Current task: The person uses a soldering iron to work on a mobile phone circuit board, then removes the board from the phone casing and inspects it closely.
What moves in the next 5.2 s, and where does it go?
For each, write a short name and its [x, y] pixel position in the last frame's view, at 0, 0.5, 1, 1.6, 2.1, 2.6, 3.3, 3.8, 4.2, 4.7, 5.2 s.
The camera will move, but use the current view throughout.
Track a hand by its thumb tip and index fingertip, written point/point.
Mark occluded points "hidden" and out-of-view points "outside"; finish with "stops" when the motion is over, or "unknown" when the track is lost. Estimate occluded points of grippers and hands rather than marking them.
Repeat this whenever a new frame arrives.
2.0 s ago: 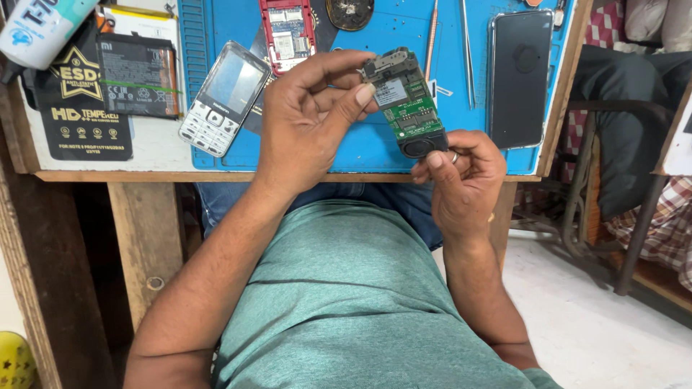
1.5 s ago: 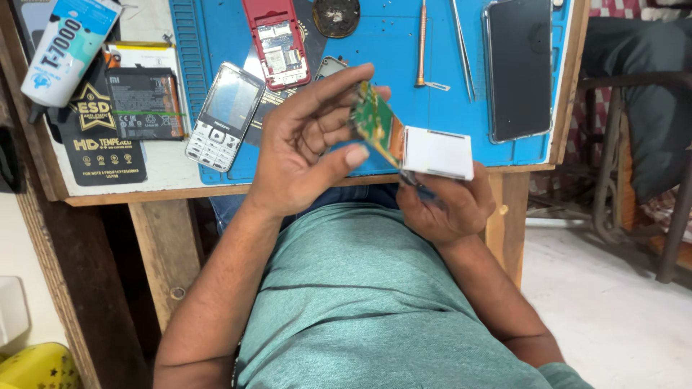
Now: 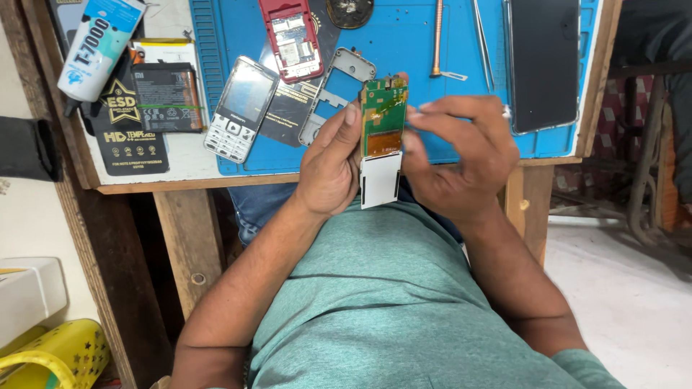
green phone circuit board with attached display: [383, 135] [386, 142] [380, 131] [386, 123] [391, 124] [387, 124] [382, 117] [378, 120] [384, 119] [382, 114] [386, 112]
small strip of yellow tape: [387, 107] [412, 102] [439, 96] [407, 110] [418, 104] [400, 114] [387, 125] [380, 116] [386, 116] stops
left hand: [349, 106]/[396, 87] [376, 126]/[392, 83] [354, 115]/[382, 72] [356, 123]/[373, 72] [355, 118]/[377, 69] [355, 117]/[377, 68] [357, 126]/[371, 70] [341, 105]/[368, 63] [361, 113]/[386, 81] [381, 130]/[383, 80] [380, 133]/[382, 73]
right hand: [411, 130]/[420, 121] [387, 127]/[393, 125] [462, 95]/[461, 98] [414, 116]/[420, 111] [428, 105]/[429, 100] [409, 116]/[414, 114] [388, 128]/[391, 128] [418, 111]/[420, 97] [406, 104]/[412, 86] [398, 108]/[400, 97] [399, 109]/[407, 110]

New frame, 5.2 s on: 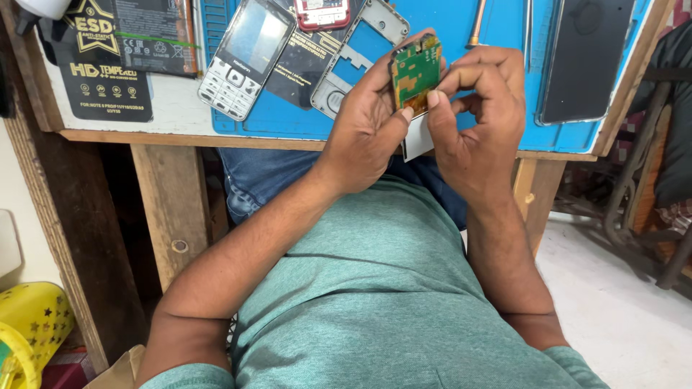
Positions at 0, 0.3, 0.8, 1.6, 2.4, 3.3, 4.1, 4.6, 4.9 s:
left hand: [406, 116]/[419, 47] [405, 116]/[417, 52] [407, 118]/[418, 54] [402, 119]/[418, 50] [399, 130]/[417, 54] [413, 105]/[419, 55] [409, 106]/[419, 61] [399, 113]/[421, 37] [398, 112]/[418, 40]
right hand: [432, 91]/[442, 93] [430, 95]/[440, 98] [435, 106]/[446, 104] [437, 107]/[452, 101] [437, 114]/[451, 104] [434, 109]/[449, 100] [433, 100]/[452, 71] [459, 118]/[463, 87] [417, 172]/[455, 100]

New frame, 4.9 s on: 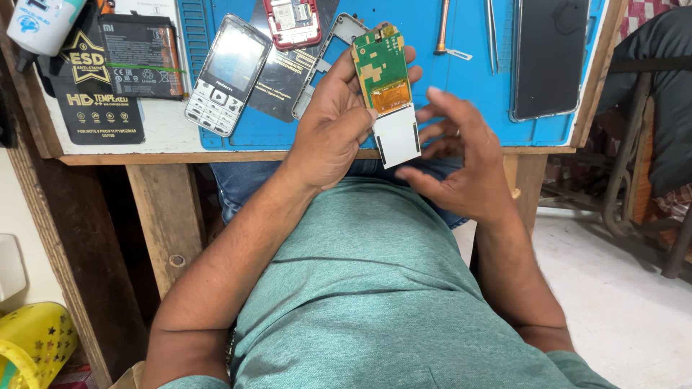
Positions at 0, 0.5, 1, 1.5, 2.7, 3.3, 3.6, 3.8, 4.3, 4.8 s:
green phone circuit board with attached display: [387, 93] [393, 103] [379, 93] [388, 81] [340, 102] [340, 92] [343, 92] [363, 96] [395, 96] [404, 94]
small strip of yellow tape: [389, 89] [392, 103] hidden hidden hidden hidden hidden hidden hidden hidden
left hand: [374, 112]/[386, 41] [364, 84]/[399, 59] [372, 93]/[383, 53] [372, 87]/[357, 39] [283, 64]/[369, 94] [277, 54]/[365, 78] [285, 59]/[366, 72] [336, 91]/[371, 83] [400, 131]/[379, 121] [417, 125]/[387, 101]
right hand: [398, 170]/[427, 97] [414, 116]/[422, 91] [415, 117]/[425, 94] [410, 118]/[416, 106] [348, 159]/[375, 142] [350, 158]/[376, 137] [354, 159]/[380, 136] [388, 132]/[400, 107] [405, 98]/[410, 90] [435, 102]/[440, 103]

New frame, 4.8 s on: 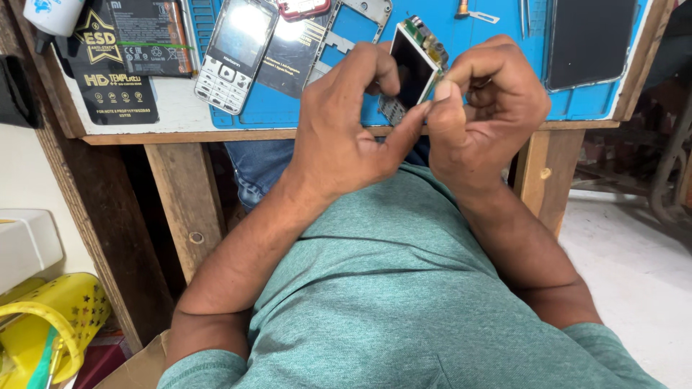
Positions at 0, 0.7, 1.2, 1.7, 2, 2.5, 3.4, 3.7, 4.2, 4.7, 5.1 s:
green phone circuit board with attached display: [412, 73] [426, 104] [411, 137] [366, 152] [360, 141] [364, 135] [370, 125] [373, 126] [381, 134] [347, 86] [344, 86]
left hand: [427, 107]/[393, 82] [434, 146]/[425, 50] [417, 164]/[435, 99] [354, 151]/[411, 115] [340, 136]/[401, 107] [336, 128]/[396, 106] [334, 109]/[400, 95] [338, 111]/[399, 101] [351, 130]/[406, 99] [317, 99]/[352, 10] [311, 99]/[351, 10]
right hand: [447, 81]/[453, 82] [475, 93]/[482, 90] [490, 72]/[491, 76] [531, 59]/[515, 71] [518, 53]/[496, 80] [450, 60]/[491, 19] [406, 99]/[419, 59] [407, 96]/[415, 63] [411, 99]/[419, 62] [384, 163]/[419, 81] [358, 172]/[405, 104]

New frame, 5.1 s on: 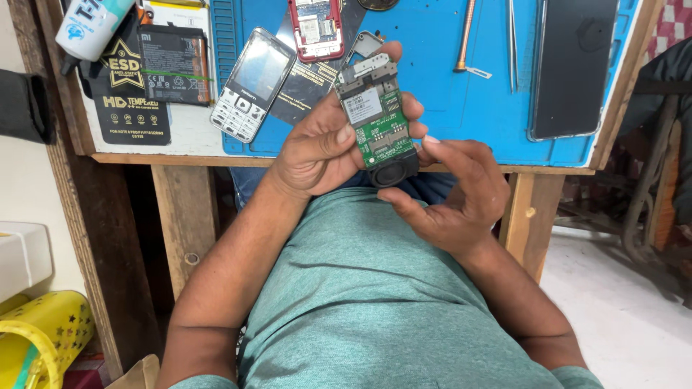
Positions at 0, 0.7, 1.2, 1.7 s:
green phone circuit board with attached display: [377, 121] [382, 123] [380, 120] [399, 105]
left hand: [352, 130]/[388, 58] [356, 129]/[394, 58] [356, 123]/[392, 55] [389, 121]/[404, 45]
right hand: [378, 198]/[430, 142] [379, 201]/[430, 148] [379, 201]/[426, 144] [395, 185]/[434, 128]

